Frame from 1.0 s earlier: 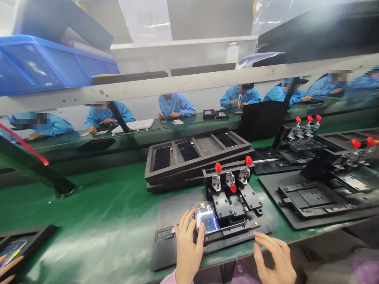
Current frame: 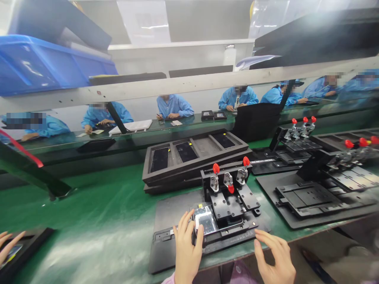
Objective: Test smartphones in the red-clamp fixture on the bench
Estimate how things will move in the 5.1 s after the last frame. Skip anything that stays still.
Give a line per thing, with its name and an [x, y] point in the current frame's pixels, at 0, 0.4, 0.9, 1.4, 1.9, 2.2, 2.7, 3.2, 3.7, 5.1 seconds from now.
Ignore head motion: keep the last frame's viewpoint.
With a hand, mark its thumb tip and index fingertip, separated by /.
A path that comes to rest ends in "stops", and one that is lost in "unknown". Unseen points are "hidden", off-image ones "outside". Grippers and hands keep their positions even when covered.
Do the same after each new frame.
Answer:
smartphone with yellow tab: [207, 219] [207, 219] [207, 219] [207, 219] [207, 219] [206, 220] [212, 221] [225, 221] stops
black sliding phone carriage: [219, 234] [219, 234] [219, 234] [219, 234] [219, 234] [218, 235] [227, 232] [236, 231] [235, 229] [232, 230]
red-handled toggle clamp: [231, 189] [231, 189] [231, 189] [231, 188] [234, 191] [230, 163] stops
red-handled toggle clamp: [246, 162] [246, 162] [246, 162] [246, 162] [246, 162] [246, 162] [246, 162] [246, 162] [246, 162] [244, 184]
left hand: [199, 227]/[202, 223] [200, 227]/[202, 222] [200, 228]/[203, 222] [201, 228]/[203, 225] [201, 229]/[204, 227] [202, 228]/[203, 225] [208, 225]/[210, 217] [215, 226]/[216, 218] [215, 226]/[218, 222] [216, 223]/[219, 216]
right hand: [256, 241]/[257, 237] [258, 241]/[259, 237] [261, 230]/[262, 226] [232, 192]/[233, 177] [233, 187]/[230, 173] [256, 178]/[259, 163] [274, 200]/[275, 194] [271, 215]/[270, 210] [270, 217]/[269, 211] [247, 198]/[243, 185]

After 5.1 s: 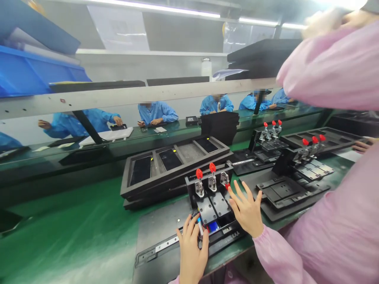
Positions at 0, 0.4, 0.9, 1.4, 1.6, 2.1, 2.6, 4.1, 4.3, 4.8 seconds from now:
red-handled toggle clamp: [227, 186] [228, 187] [228, 187] [228, 187] [228, 187] [228, 187] [228, 187] [230, 188] [235, 183] [230, 167]
left hand: [203, 231]/[206, 222] [203, 231]/[207, 227] [203, 231]/[205, 227] [204, 236]/[204, 227] [194, 238]/[195, 229] [180, 239]/[179, 233] [181, 238]/[181, 232] [187, 233]/[189, 226] [188, 233]/[189, 227] [189, 233]/[190, 230]
right hand: [231, 200]/[227, 187] [242, 204]/[235, 192] [254, 222]/[247, 213] [214, 233]/[211, 231] [216, 230]/[213, 230] [220, 228]/[219, 226] [227, 223]/[226, 221] [249, 181]/[248, 177] [265, 185]/[265, 188] [236, 184]/[231, 172]

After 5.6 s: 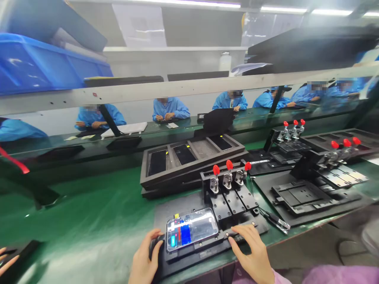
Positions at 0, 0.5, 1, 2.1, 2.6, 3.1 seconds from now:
smartphone with yellow tab: [191, 230] [165, 240] [159, 242] [181, 240] [192, 241] [195, 241]
black sliding phone carriage: [195, 247] [160, 247] stops
left hand: [160, 241]/[158, 232] [126, 260]/[127, 247] outside/[117, 276] [176, 272]/[179, 235] [180, 260]/[184, 230] [176, 255]/[185, 228]
right hand: [234, 240]/[232, 231] [191, 250]/[184, 233] [163, 267]/[149, 222] [194, 230]/[193, 209] [209, 242]/[208, 218] [206, 257]/[207, 220]

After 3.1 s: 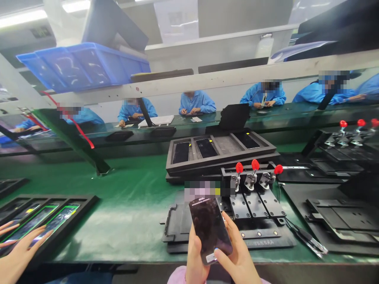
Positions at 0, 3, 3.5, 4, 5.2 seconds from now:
smartphone with yellow tab: [210, 230] [229, 143] stops
smartphone with yellow tab: [246, 140] [265, 122] [327, 159] [240, 218] [216, 230]
right hand: [220, 247]/[224, 214] [271, 121]/[269, 121] [350, 160]/[335, 147] [255, 246]/[251, 204] [217, 258]/[227, 210]

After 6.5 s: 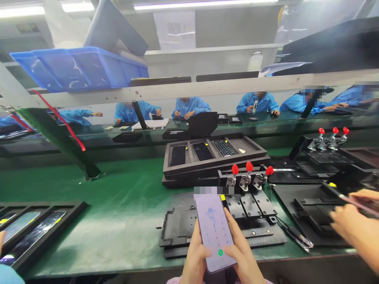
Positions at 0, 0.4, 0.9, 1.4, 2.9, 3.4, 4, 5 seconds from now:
smartphone with yellow tab: [215, 230] [215, 231] [215, 231] [216, 232] [215, 233] [212, 233] [200, 230] [184, 223]
left hand: [211, 248]/[208, 212] [210, 248]/[206, 211] [210, 251]/[204, 212] [213, 245]/[208, 216] [207, 255]/[202, 215] [204, 250]/[203, 215] [193, 241]/[194, 215] [178, 239]/[181, 225]
right hand: [227, 244]/[225, 211] [230, 241]/[224, 210] [229, 239]/[225, 211] [222, 231]/[226, 212] [227, 243]/[225, 213] [223, 246]/[221, 212] [220, 242]/[215, 213] [203, 243]/[200, 200]

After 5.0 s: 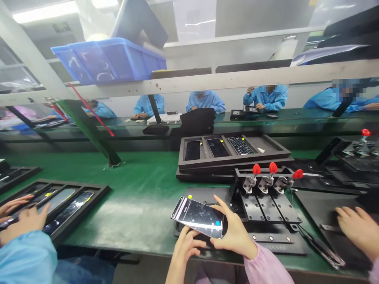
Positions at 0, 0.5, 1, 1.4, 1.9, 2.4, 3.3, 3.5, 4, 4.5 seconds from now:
smartphone with yellow tab: [198, 217] [201, 221] [201, 217] [201, 217] [201, 217] [224, 218] stops
black sliding phone carriage: [184, 230] [184, 230] [184, 230] [184, 230] [203, 228] [228, 230] [235, 235] stops
red-handled toggle clamp: [256, 170] [256, 170] [256, 170] [256, 170] [256, 170] [256, 170] [256, 168] [257, 169] [259, 192] [250, 193]
left hand: [193, 232]/[195, 219] [168, 226]/[166, 219] [175, 221]/[174, 211] [175, 219]/[173, 210] [173, 221]/[173, 210] [194, 219]/[194, 208] [206, 227]/[209, 213] [213, 230]/[216, 214] [213, 234]/[210, 209] [212, 237]/[210, 212]
right hand: [217, 240]/[215, 197] [225, 239]/[216, 198] [223, 232]/[210, 198] [221, 233]/[215, 199] [227, 237]/[225, 219] [260, 235]/[257, 231] [250, 167]/[249, 158] [253, 169]/[251, 160] [264, 201]/[261, 192] [251, 210]/[249, 196]

